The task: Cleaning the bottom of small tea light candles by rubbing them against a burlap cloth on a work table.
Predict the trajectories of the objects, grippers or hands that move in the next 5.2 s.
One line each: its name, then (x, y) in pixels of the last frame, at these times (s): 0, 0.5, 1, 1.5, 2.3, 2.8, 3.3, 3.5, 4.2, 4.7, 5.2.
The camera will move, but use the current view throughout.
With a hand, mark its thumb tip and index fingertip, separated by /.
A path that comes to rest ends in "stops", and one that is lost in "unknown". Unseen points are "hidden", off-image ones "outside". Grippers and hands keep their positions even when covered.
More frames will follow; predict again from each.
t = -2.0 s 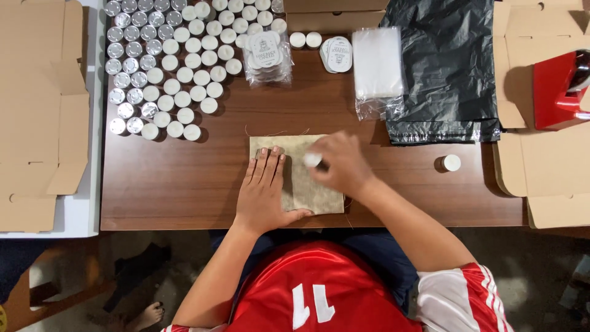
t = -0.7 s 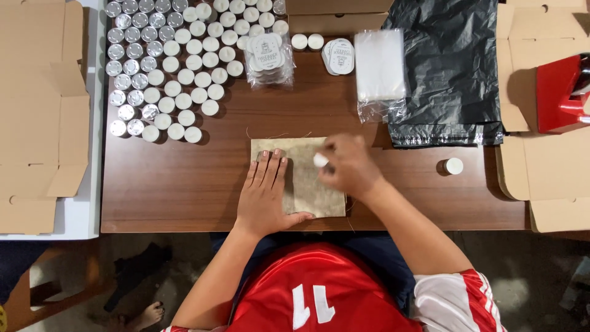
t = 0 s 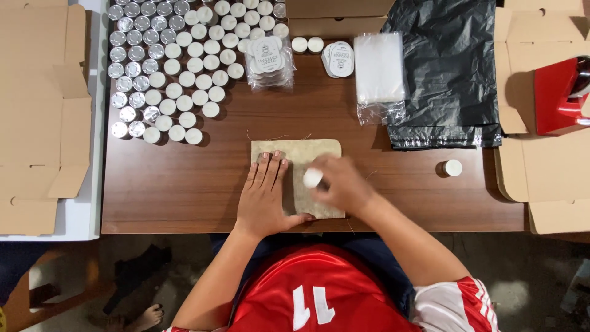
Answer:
white tea light candle: (313, 177) (315, 177) (327, 162) (310, 187) (313, 179) (325, 169) (322, 168) (323, 172) (312, 191) (434, 170) (462, 158)
white tea light candle: (453, 168) (453, 168) (453, 168) (453, 168) (453, 168) (453, 168) (453, 168) (453, 168) (453, 168) (455, 170) (481, 159)
right hand: (309, 188)/(300, 168) (311, 189)/(305, 167) (322, 172)/(323, 154) (305, 195)/(305, 181) (303, 187)/(307, 171) (318, 176)/(325, 160) (324, 182)/(317, 164) (326, 188)/(318, 158) (310, 200)/(306, 185) (427, 176)/(438, 159) (437, 184)/(459, 155)

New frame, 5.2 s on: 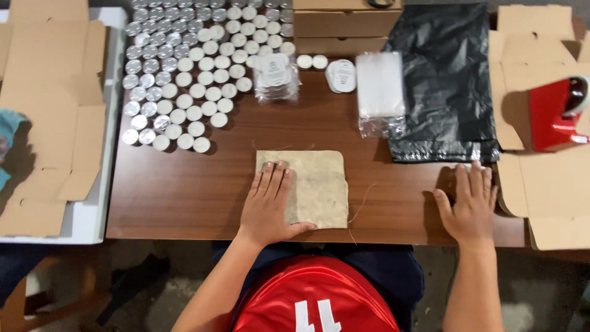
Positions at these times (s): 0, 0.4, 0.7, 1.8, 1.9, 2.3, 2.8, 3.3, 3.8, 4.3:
white tea light candle: (218, 120) (218, 120) (217, 119) (292, 157) (306, 163) (320, 186) (319, 194) (314, 203) (313, 203) (326, 196)
white tea light candle: (225, 105) (225, 105) (223, 103) (312, 162) (326, 169) (334, 169) stops
right hand: (438, 193)/(460, 166) (338, 165)/(343, 140) (229, 138)/(214, 115) (295, 170)/(295, 153) (311, 171)/(309, 160) (316, 202)/(314, 184) (315, 202)/(315, 185) (310, 214)/(310, 197) (306, 214)/(309, 196) (324, 206)/(322, 188)

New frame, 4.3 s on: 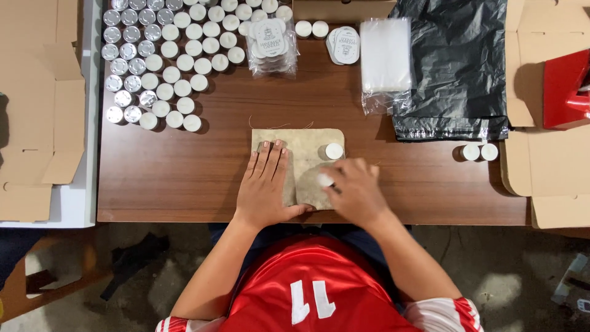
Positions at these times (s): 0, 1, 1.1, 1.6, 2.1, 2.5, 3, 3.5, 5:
white tea light candle: (325, 179) (312, 183) (312, 180) (311, 183) (311, 182) (310, 185) (313, 185) (311, 187) (310, 181)
right hand: (322, 189)/(320, 170) (310, 189)/(310, 176) (309, 189)/(311, 173) (310, 190)/(310, 173) (307, 188)/(310, 175) (303, 197)/(310, 178) (308, 189)/(311, 179) (308, 193)/(309, 172) (306, 189)/(313, 174)

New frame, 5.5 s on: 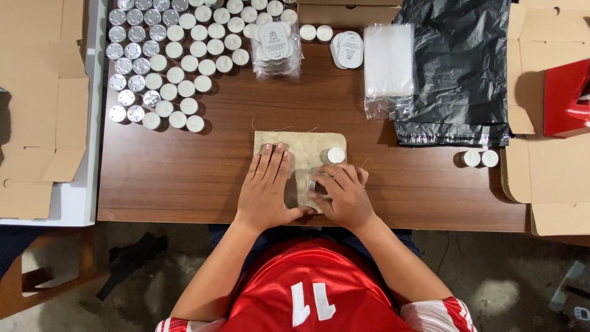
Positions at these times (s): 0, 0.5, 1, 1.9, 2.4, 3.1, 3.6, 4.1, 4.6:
white tea light candle: (312, 184) (315, 186) (313, 186) (313, 183) (312, 185) (306, 178) (314, 183) (323, 194) (486, 186)
right hand: (306, 195)/(313, 179) (314, 187)/(315, 180) (310, 191)/(313, 173) (308, 192)/(314, 175) (302, 201)/(311, 169) (303, 192)/(311, 168) (310, 192)/(313, 176) (315, 204)/(316, 188) (476, 192)/(492, 186)

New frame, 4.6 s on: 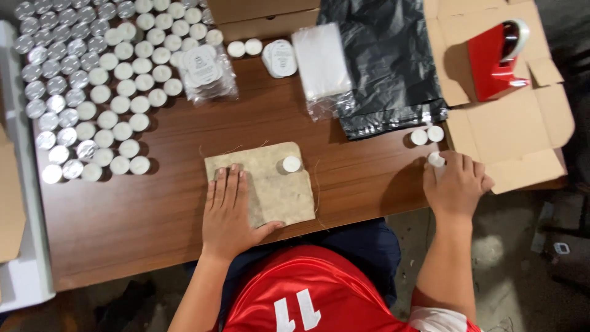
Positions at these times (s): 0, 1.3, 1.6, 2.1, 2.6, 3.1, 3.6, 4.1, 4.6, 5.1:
white tea light candle: (291, 164) (269, 194) (278, 178) (270, 199) (290, 164) (270, 193) (269, 178) stops
right hand: (430, 167)/(443, 158) (267, 202)/(260, 192) (279, 188)/(268, 174) (271, 208)/(259, 205) (289, 172)/(281, 163) (271, 200)/(265, 186) (266, 189)/(270, 171) (268, 183)/(267, 176) (266, 183)/(269, 166) (266, 185)/(271, 170)

